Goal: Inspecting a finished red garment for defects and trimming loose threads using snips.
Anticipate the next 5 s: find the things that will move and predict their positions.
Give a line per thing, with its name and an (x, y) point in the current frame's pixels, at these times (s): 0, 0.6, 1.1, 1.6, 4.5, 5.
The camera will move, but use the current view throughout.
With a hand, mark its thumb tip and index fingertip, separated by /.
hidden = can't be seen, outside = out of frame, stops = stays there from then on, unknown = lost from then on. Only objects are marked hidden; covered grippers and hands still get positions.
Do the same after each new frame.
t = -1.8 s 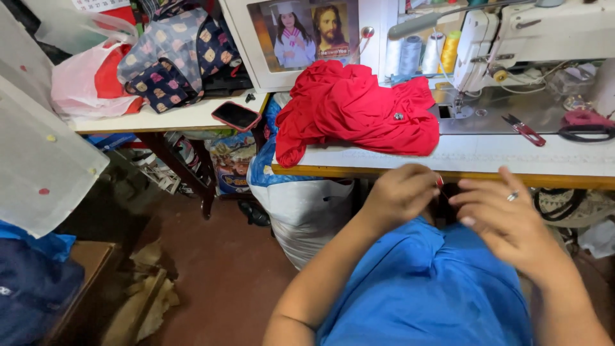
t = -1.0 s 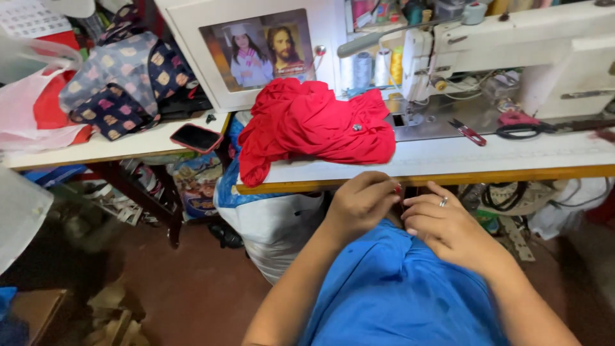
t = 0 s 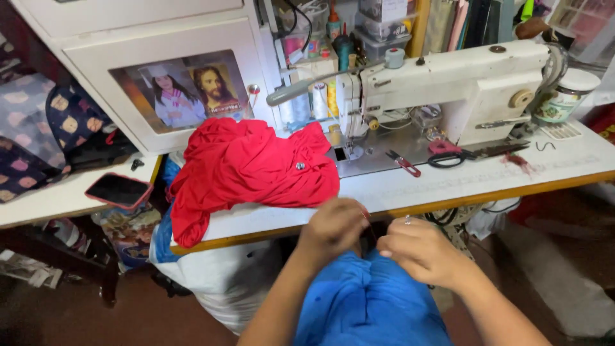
small metal bobbin with red thread: (366, 214) (381, 214) (365, 199) (347, 180) hidden hidden
left hand: (365, 221)/(364, 217) (378, 221)/(377, 215) (364, 204)/(363, 194) (353, 187)/(350, 178) (321, 225)/(327, 225) (328, 241)/(334, 236)
right hand: (384, 250)/(381, 251) (390, 189)/(382, 197) (372, 188)/(370, 194) (358, 206)/(362, 212) unknown

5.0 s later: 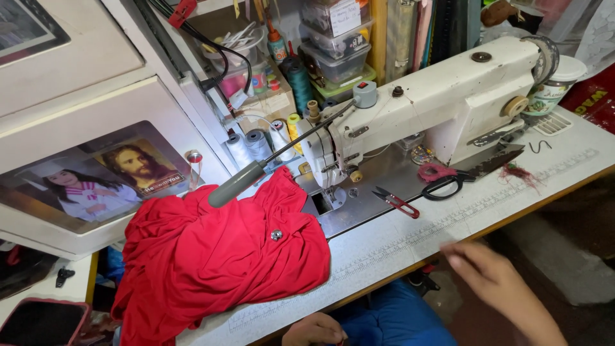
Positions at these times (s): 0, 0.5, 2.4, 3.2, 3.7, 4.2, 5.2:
small metal bobbin with red thread: hidden hidden outside outside outside outside (267, 311)
left hand: outside/(342, 337) (324, 344)/(325, 345) outside outside outside outside (275, 320)/(260, 306)
right hand: (452, 261)/(440, 247) (357, 239)/(349, 240) unknown

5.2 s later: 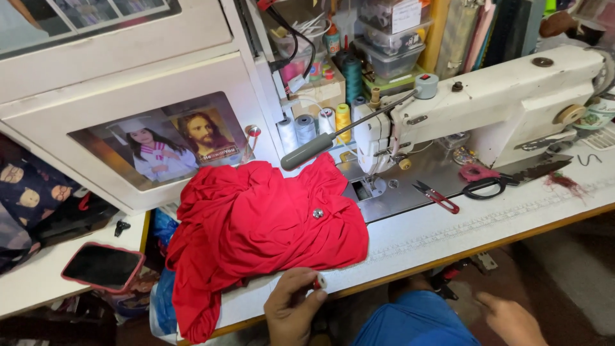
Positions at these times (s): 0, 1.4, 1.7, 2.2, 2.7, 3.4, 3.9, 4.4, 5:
small metal bobbin with red thread: (319, 283) outside outside (331, 307) (380, 345) outside outside outside (399, 294)
left hand: (325, 292)/(314, 277) outside outside (338, 313)/(336, 310) (377, 342)/(377, 339) outside outside outside (399, 310)/(400, 292)
right hand: (494, 314)/(476, 294) outside outside (385, 284)/(382, 277) (392, 339)/outside outside outside (347, 332)/(349, 336) (388, 290)/(397, 297)

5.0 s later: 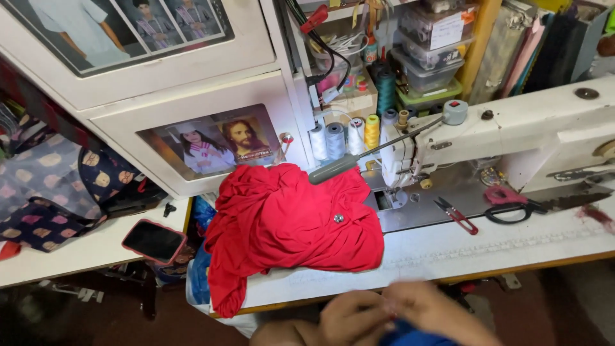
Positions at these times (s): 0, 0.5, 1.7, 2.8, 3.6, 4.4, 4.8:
small metal bobbin with red thread: (392, 312) (362, 284) (373, 303) (363, 293) (366, 287) (347, 280) (356, 284)
left hand: (390, 326)/(393, 310) (369, 297)/(367, 286) (373, 311)/(373, 300) (366, 304)/(364, 292) (366, 295)/(365, 283) (347, 289)/(341, 276) (357, 292)/(354, 278)
right hand: (388, 303)/(396, 310) (389, 333)/(393, 338) (382, 326)/(402, 331) (374, 324)/(386, 330) (379, 329)/(384, 334) (357, 323)/(362, 332) (375, 295)/(366, 274)

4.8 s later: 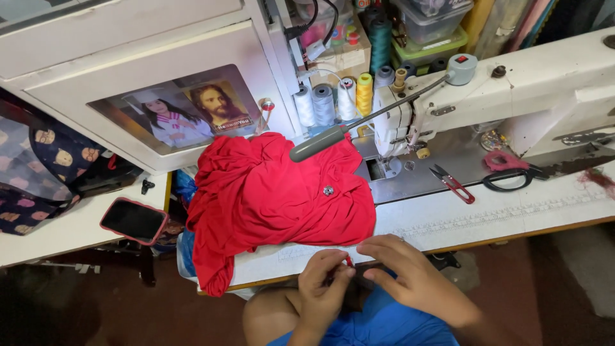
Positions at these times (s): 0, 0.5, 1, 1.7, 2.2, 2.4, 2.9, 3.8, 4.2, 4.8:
small metal bobbin with red thread: (348, 261) (355, 265) (365, 247) (365, 263) (371, 288) (380, 266) (371, 270) (386, 312) (389, 308) (408, 284)
left hand: (348, 269)/(345, 256) (357, 272)/(352, 256) (362, 297)/(369, 295) (366, 283)/(368, 285) (365, 278)/(365, 277) (375, 288)/(375, 287) (373, 291)/(373, 290) (365, 294)/(364, 293) (368, 299)/(370, 298) (380, 307)/(378, 307)
right hand: (367, 273)/(358, 252) (362, 267)/(358, 261) (367, 251)/(365, 244) (370, 267)/(368, 261) (376, 288)/(373, 282) (382, 273)/(380, 267) (376, 276)/(374, 271) (393, 310)/(384, 304) (395, 308)/(391, 299) (411, 291)/(402, 279)

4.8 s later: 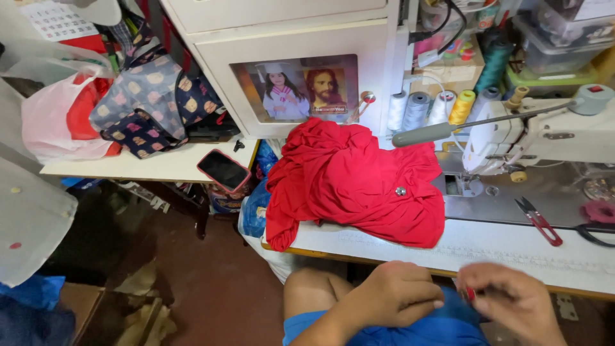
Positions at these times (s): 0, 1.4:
small metal bobbin with red thread: (469, 294) (500, 311)
left hand: (441, 299)/(437, 299) (470, 288)/(470, 282)
right hand: (470, 301)/(463, 288) (509, 320)/(499, 304)

